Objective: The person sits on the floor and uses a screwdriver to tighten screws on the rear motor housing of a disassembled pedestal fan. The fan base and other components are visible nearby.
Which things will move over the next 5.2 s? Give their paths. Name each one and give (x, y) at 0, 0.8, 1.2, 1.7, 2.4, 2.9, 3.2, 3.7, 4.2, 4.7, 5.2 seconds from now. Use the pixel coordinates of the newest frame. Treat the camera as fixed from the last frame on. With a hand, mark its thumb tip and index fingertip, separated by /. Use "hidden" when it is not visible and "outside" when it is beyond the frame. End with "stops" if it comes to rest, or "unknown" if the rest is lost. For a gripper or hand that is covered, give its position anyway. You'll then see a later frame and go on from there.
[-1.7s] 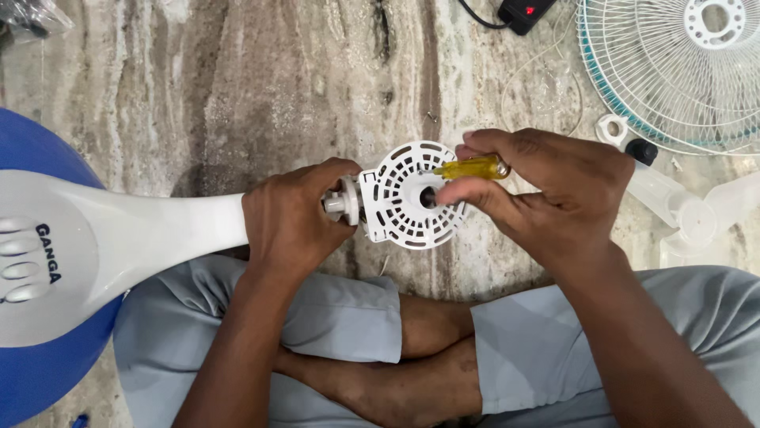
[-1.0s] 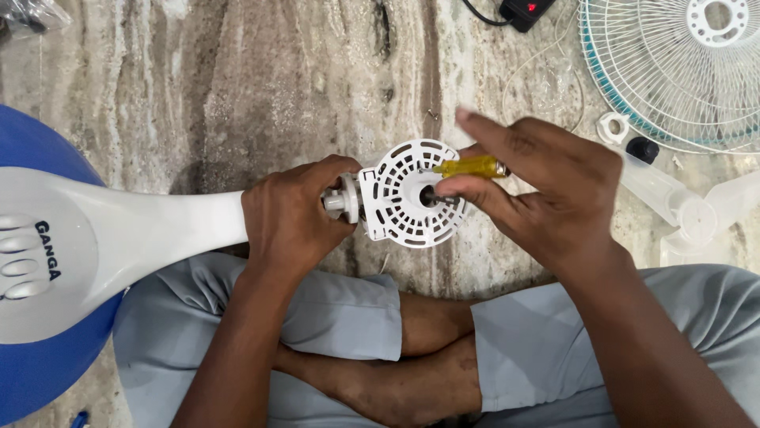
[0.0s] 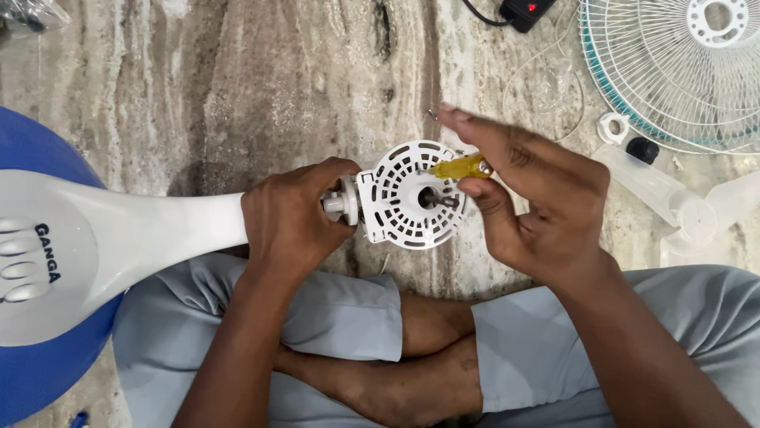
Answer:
yellow-handled screwdriver: (458, 169) (460, 164) (465, 173) (487, 159) (449, 191) (445, 192) (447, 190) (450, 185) (479, 166) (488, 238) (481, 235)
small metal screw: (420, 172) (421, 172) (419, 174) (445, 219) stops
left hand: (352, 210)/(354, 170) (352, 212)/(352, 171) (352, 210)/(354, 172) (354, 211)/(354, 169) (355, 214)/(359, 174) (355, 217)/(361, 176) (357, 214)/(362, 176) (354, 217)/(363, 175) (362, 213)/(362, 156) (359, 231)/(363, 171) (369, 237)/(377, 191)
right hand: (440, 186)/(462, 130) (464, 177)/(468, 101) (427, 194)/(462, 162) (454, 163)/(476, 150) (439, 201)/(424, 176) (438, 202)/(438, 176) (446, 202)/(439, 175) (454, 200)/(436, 178) (443, 168)/(439, 142) (433, 303)/(439, 162) (443, 307)/(447, 170)

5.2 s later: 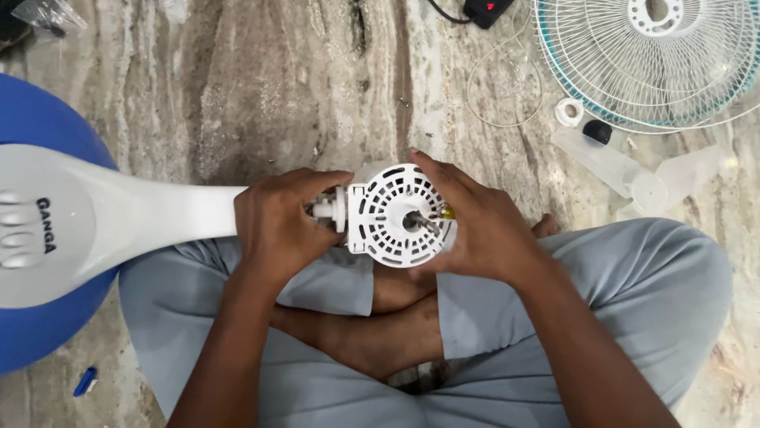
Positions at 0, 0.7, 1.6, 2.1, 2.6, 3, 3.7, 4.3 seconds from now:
white fan body with blue base and motor housing: (192, 212) (208, 221) (193, 221) (201, 213) stops
yellow-handled screwdriver: (446, 213) (442, 229) (440, 234) (448, 229) (453, 234) (467, 228) (455, 226) (435, 223)
small metal screw: (410, 189) (410, 189) (410, 189) (410, 189) (410, 189) (410, 189) (408, 196) (397, 202)
left hand: (345, 218)/(349, 174) (333, 234)/(343, 194) (322, 231)/(349, 187) (322, 213)/(345, 184) (314, 219)/(345, 186) (318, 212)/(343, 178) (318, 218)/(345, 185) (312, 217)/(344, 185)
right hand: (414, 280)/(414, 153) (407, 270)/(407, 176) (408, 288)/(404, 169) (417, 269)/(415, 170) (429, 283)/(429, 165) (423, 228)/(420, 181) (413, 219)/(411, 199) (408, 224)/(406, 209)

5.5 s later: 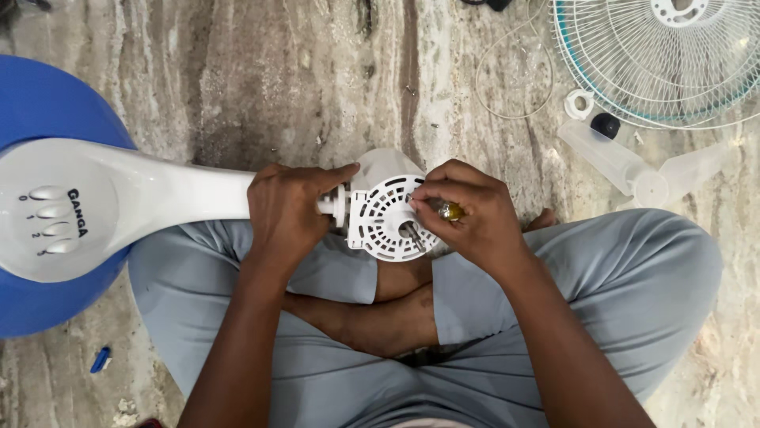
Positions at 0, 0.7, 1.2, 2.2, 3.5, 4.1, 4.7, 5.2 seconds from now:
yellow-handled screwdriver: (448, 210) (453, 205) (476, 216) (360, 298) (455, 250) (444, 245) stops
left hand: (318, 201)/(353, 168) (323, 203)/(351, 169) (316, 197)/(350, 167) (315, 198)/(346, 163) (322, 199)/(348, 167) (325, 197)/(348, 163) (328, 189)/(336, 171) (325, 193)/(335, 172)
right hand: (413, 207)/(416, 193) (416, 196)/(420, 183) (455, 203)/(458, 195) (367, 292)/(358, 283) (445, 230)/(445, 216) (435, 225)/(437, 207) (439, 229)/(439, 211) (430, 222)/(439, 215)

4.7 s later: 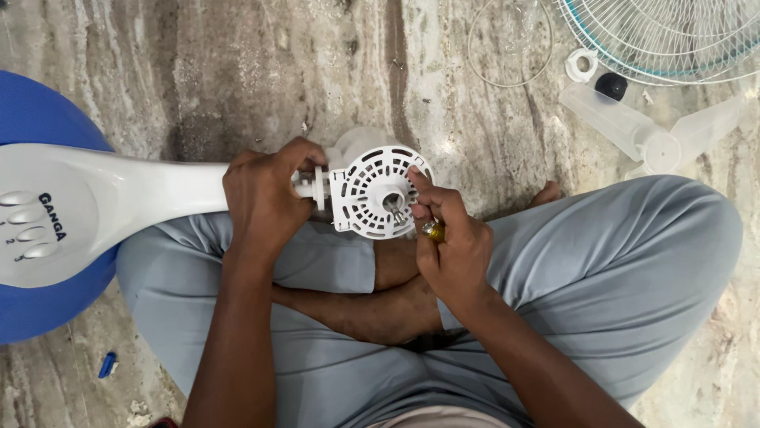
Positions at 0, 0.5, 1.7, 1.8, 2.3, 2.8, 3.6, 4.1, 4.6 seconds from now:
yellow-handled screwdriver: (433, 231) (431, 235) (432, 195) (430, 195) (429, 194) (429, 192) (430, 193) (411, 197) (409, 178)
right hand: (427, 215)/(425, 196) (416, 209)/(424, 201) (402, 176)/(407, 164) (402, 176)/(407, 166) (401, 173)/(407, 165) (402, 172)/(408, 164) (403, 174)/(407, 164) (401, 192)/(396, 180) (407, 185)/(396, 167)

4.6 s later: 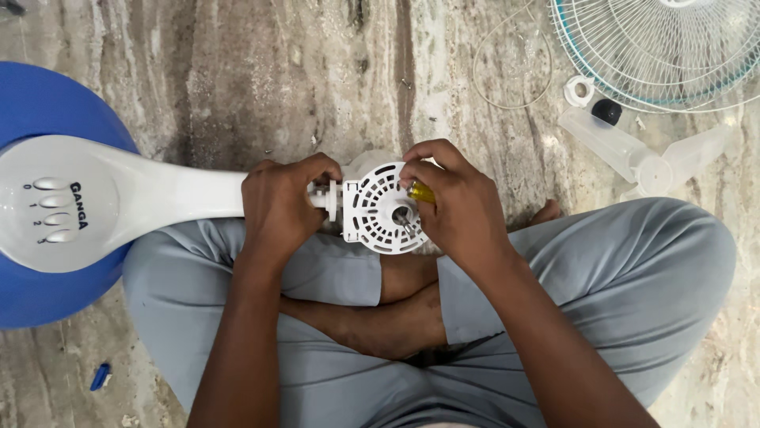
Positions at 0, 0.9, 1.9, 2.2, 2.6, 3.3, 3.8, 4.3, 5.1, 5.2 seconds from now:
yellow-handled screwdriver: (420, 191) (434, 193) (410, 192) (413, 187) (419, 180) stops
right hand: (418, 198)/(409, 181) (428, 195)/(413, 176) (418, 197)/(401, 182) (420, 197)/(400, 180) (415, 193)/(402, 177) (415, 186)/(403, 168) (405, 189)/(401, 170) (414, 190)/(398, 171) stops

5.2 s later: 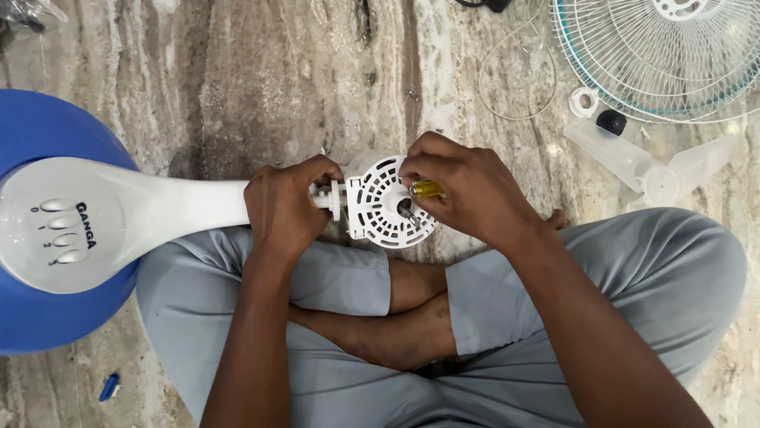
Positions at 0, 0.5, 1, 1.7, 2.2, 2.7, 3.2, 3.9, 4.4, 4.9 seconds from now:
yellow-handled screwdriver: (426, 188) (431, 183) (429, 180) (471, 203) (461, 229) (431, 253) (425, 249) (424, 236) (417, 236) (412, 239)
small metal screw: hidden hidden hidden (437, 176) (419, 201) (399, 227) (397, 223) hidden hidden hidden
left hand: (319, 193)/(334, 173) (320, 193)/(332, 173) (318, 195)/(335, 168) (321, 197)/(335, 168) (325, 191)/(332, 163) (331, 193)/(333, 159) stops
right hand: (414, 197)/(404, 179) (421, 193)/(409, 176) (411, 188)/(404, 172) (441, 188)/(442, 181) (435, 211)/(436, 208) (402, 232)/(406, 227) (401, 229)/(404, 222) (400, 222)/(404, 213) (402, 233)/(402, 214) (393, 230)/(404, 214)

